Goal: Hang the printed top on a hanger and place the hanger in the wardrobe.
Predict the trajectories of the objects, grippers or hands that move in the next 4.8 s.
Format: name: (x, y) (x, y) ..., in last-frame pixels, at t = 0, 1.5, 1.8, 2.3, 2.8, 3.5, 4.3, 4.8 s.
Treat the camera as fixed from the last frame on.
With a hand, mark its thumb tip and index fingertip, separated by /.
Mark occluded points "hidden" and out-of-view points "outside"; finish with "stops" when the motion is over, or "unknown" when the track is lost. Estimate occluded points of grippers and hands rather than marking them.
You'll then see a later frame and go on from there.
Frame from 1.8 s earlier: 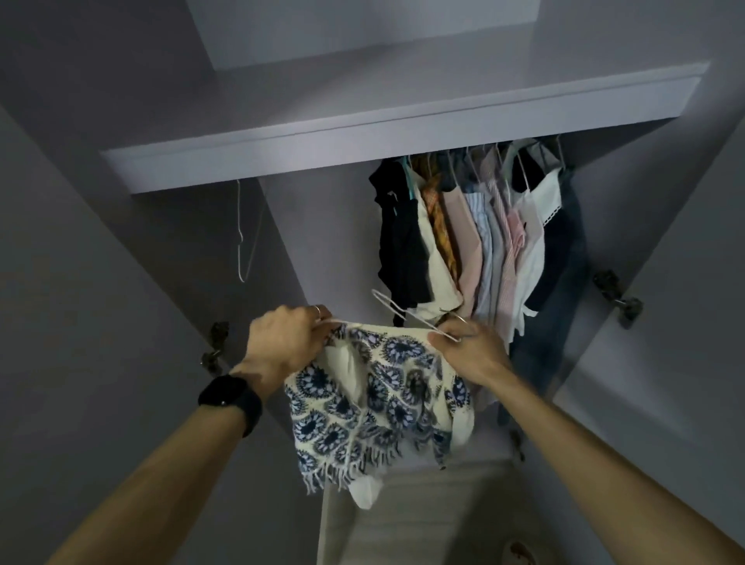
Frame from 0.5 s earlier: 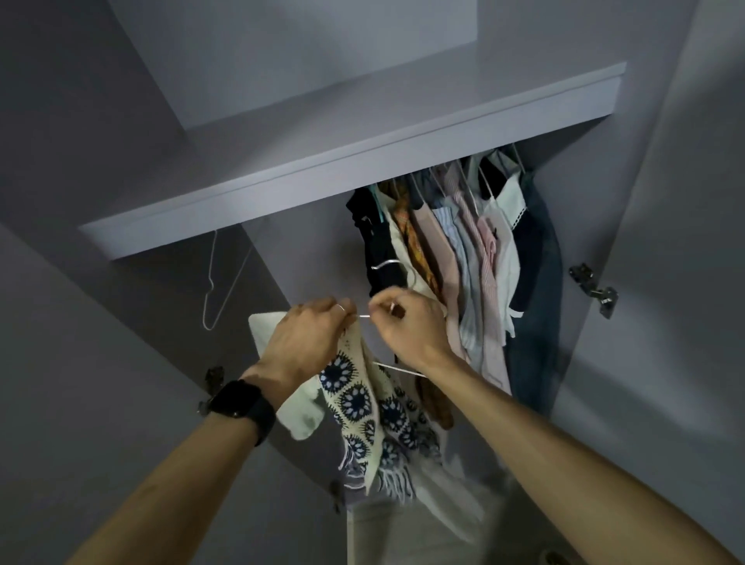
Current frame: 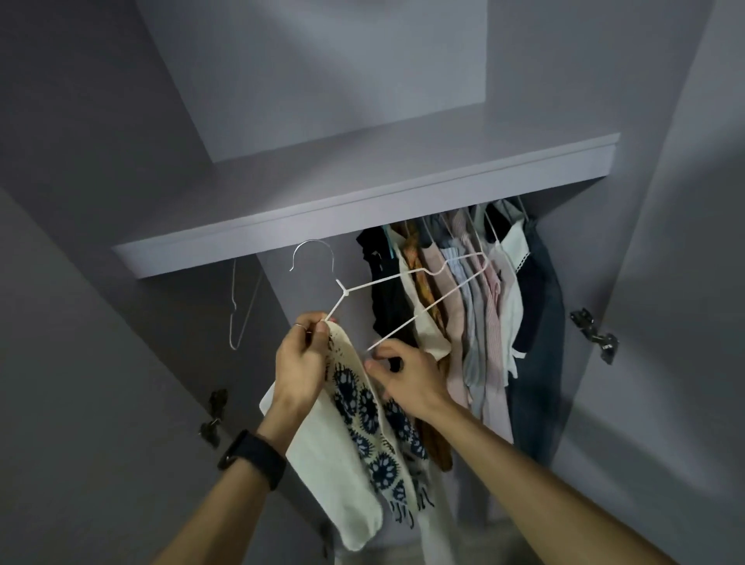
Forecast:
cream top with blue floral print: (363, 431) (354, 405) (354, 419) (360, 431) (334, 427) (322, 420) (325, 421) (321, 428)
white wire hanger: (361, 315) (311, 334) (330, 347) (353, 346) (340, 348) (320, 344) (299, 352) (300, 373)
left hand: (319, 326)/(332, 322) (256, 323)/(263, 323) (287, 331)/(284, 337) (315, 330)/(315, 332) (301, 339)/(305, 338) (299, 343)/(286, 327) (282, 312)/(283, 329) (287, 335)/(281, 355)
right hand: (366, 361)/(369, 351) (448, 306)/(440, 301) (416, 307)/(414, 306) (371, 295)/(382, 313) (366, 389)/(371, 388) (348, 326)/(365, 332) (417, 344)/(413, 335) (407, 297)/(404, 301)

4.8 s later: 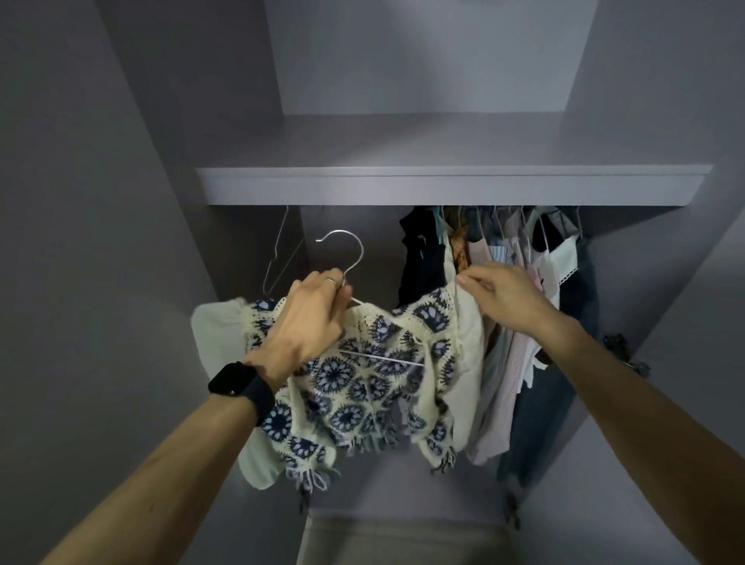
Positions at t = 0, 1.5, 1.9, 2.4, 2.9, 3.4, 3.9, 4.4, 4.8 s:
cream top with blue floral print: (355, 379) (367, 378) (381, 377) (394, 369) (385, 352) (382, 328) (389, 319) (388, 320) (394, 317)
white wire hanger: (349, 323) (364, 306) (379, 311) (389, 304) (386, 278) (406, 249) (407, 223) (406, 232) (411, 232)
left hand: (344, 285)/(336, 301) (363, 276)/(360, 282) (354, 289)/(351, 295) (326, 244)/(319, 199) (325, 190)/(309, 148) stops
right hand: (459, 278)/(453, 282) (399, 302)/(398, 301) (422, 301)/(425, 304) (422, 300)/(427, 300) (396, 284)/(401, 291) (405, 257)/(410, 261) (403, 228)/(416, 229) (413, 255)/(421, 263) (409, 257)/(426, 263)

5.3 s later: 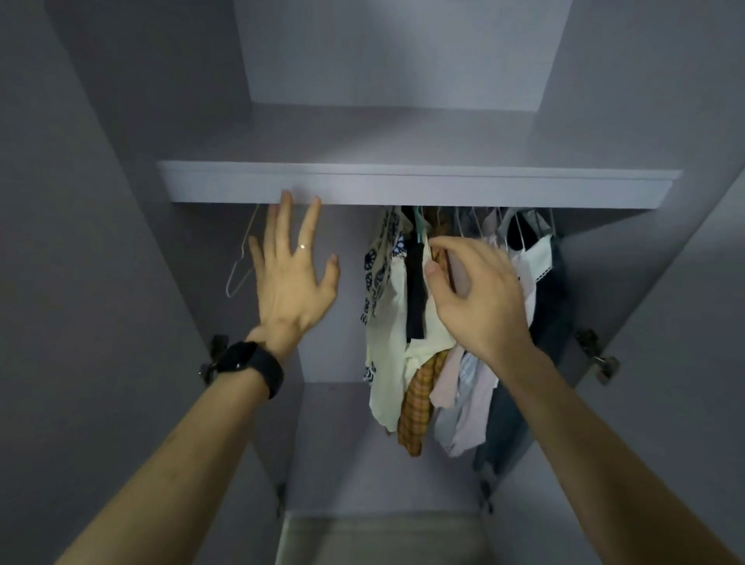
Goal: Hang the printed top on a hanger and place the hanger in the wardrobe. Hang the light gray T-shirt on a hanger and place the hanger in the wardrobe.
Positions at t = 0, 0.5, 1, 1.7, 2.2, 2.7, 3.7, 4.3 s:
left hand: (332, 253)/(309, 197) (411, 404)/(403, 352) (552, 482)/(573, 442) unknown
right hand: (434, 261)/(432, 241) (501, 390)/(493, 375) outside/(659, 556) unknown

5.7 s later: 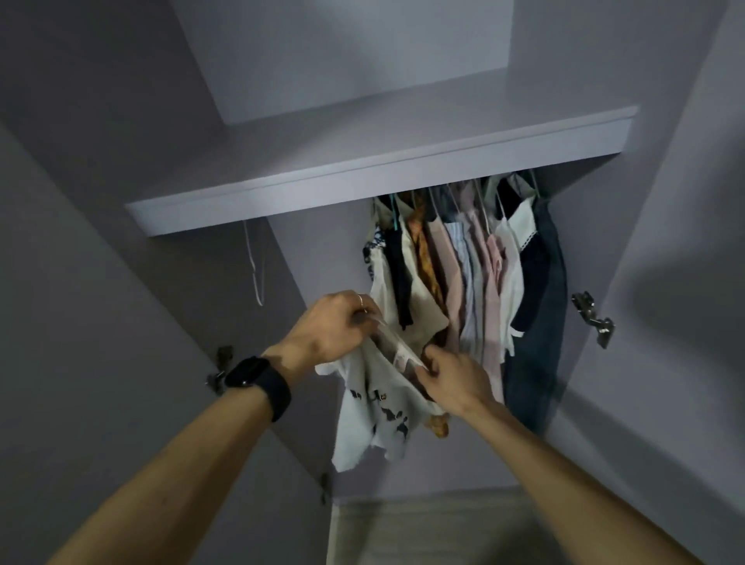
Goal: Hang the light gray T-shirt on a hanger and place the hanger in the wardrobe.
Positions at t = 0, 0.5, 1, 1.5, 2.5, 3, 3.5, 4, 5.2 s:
light gray T-shirt with dog print: (378, 396) (342, 427) (337, 432) (312, 431) (224, 459) (171, 397) (159, 412) (159, 414) (339, 513)
white wire hanger: (255, 266) (255, 266) (255, 266) (255, 266) (255, 266) (255, 266) (250, 261) (263, 244) (339, 401)
left hand: (369, 318)/(380, 321) (273, 379)/(277, 379) (290, 386)/(288, 384) (295, 347)/(295, 350) (237, 366)/(242, 356) (136, 348)/(143, 327) (145, 332)/(152, 298) (144, 339)/(153, 305) (304, 433)/(312, 429)
right hand: (418, 366)/(432, 371) (430, 336)/(425, 338) (437, 378)/(432, 365) (360, 365)/(363, 362) (258, 364)/(256, 366) (244, 301)/(251, 283) (243, 289)/(265, 275) (255, 249)/(269, 255) (369, 425)/(367, 408)

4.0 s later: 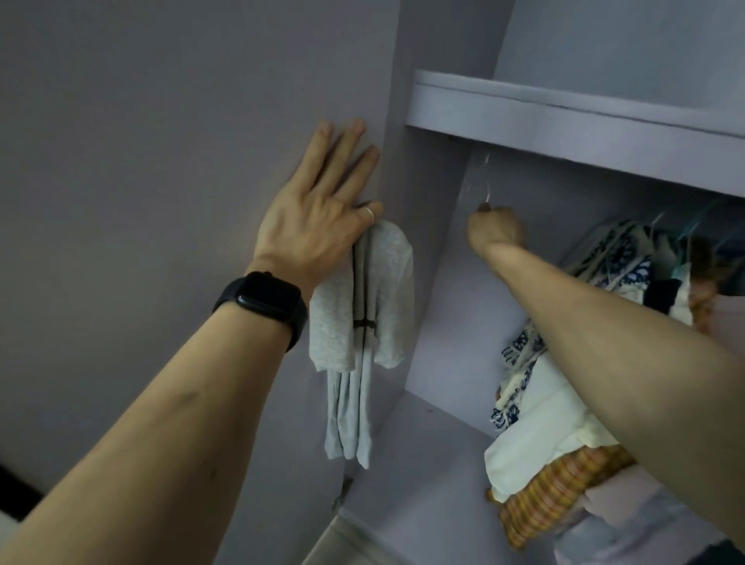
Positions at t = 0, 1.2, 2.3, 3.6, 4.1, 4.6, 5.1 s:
light gray T-shirt with dog print: (359, 326) outside outside outside outside outside (713, 564)
white wire hanger: (487, 207) (573, 472) (588, 541) (616, 548) (632, 545) outside outside
left hand: (367, 225)/(382, 198) (484, 473)/(485, 470) (481, 503)/(461, 498) outside (488, 494)/(481, 504) (581, 416)/(572, 421) (691, 290)/(666, 319)
right hand: (488, 206)/(487, 223) (633, 554)/(623, 518) (612, 542)/(613, 543) (647, 561)/outside outside outside outside

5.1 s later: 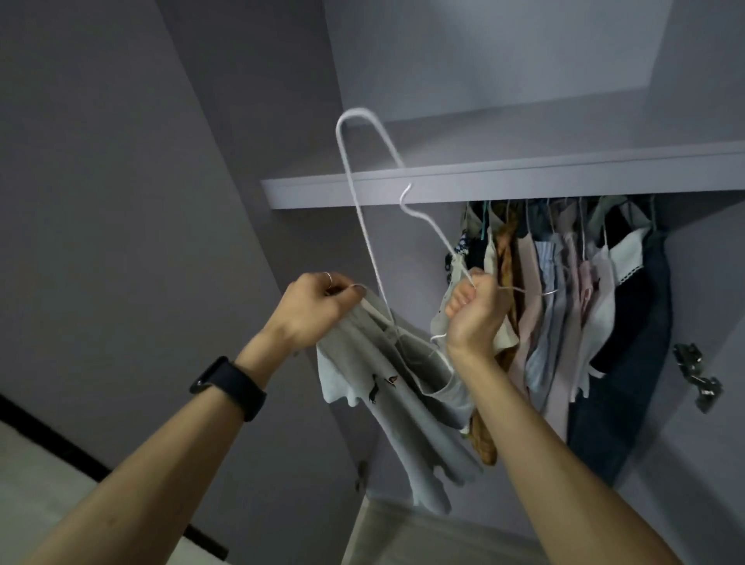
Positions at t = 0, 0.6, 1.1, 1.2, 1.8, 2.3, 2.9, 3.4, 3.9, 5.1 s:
light gray T-shirt with dog print: (396, 390) (366, 388) (419, 390) (413, 391) (376, 420) (381, 426) (386, 410) (364, 431) (366, 448) (396, 326)
white wire hanger: (410, 256) (427, 318) (401, 315) (402, 312) (372, 347) (368, 353) (361, 355) (354, 372) (367, 389) (400, 259)
left hand: (361, 283)/(363, 297) (286, 272)/(290, 283) (359, 295)/(352, 298) (370, 310)/(358, 298) (377, 307)/(364, 332) (374, 320)/(365, 345) (363, 337)/(353, 359) (358, 339)/(342, 360) (370, 355)/(360, 373) (341, 211)/(328, 175)
right hand: (468, 280)/(472, 300) (455, 298)/(462, 325) (398, 278)/(415, 303) (389, 269)/(412, 294) (463, 334)/(468, 356) (459, 335)/(460, 337) (441, 326)/(441, 319) (470, 369)/(466, 368) (441, 407)/(439, 409) (416, 285)/(416, 291)

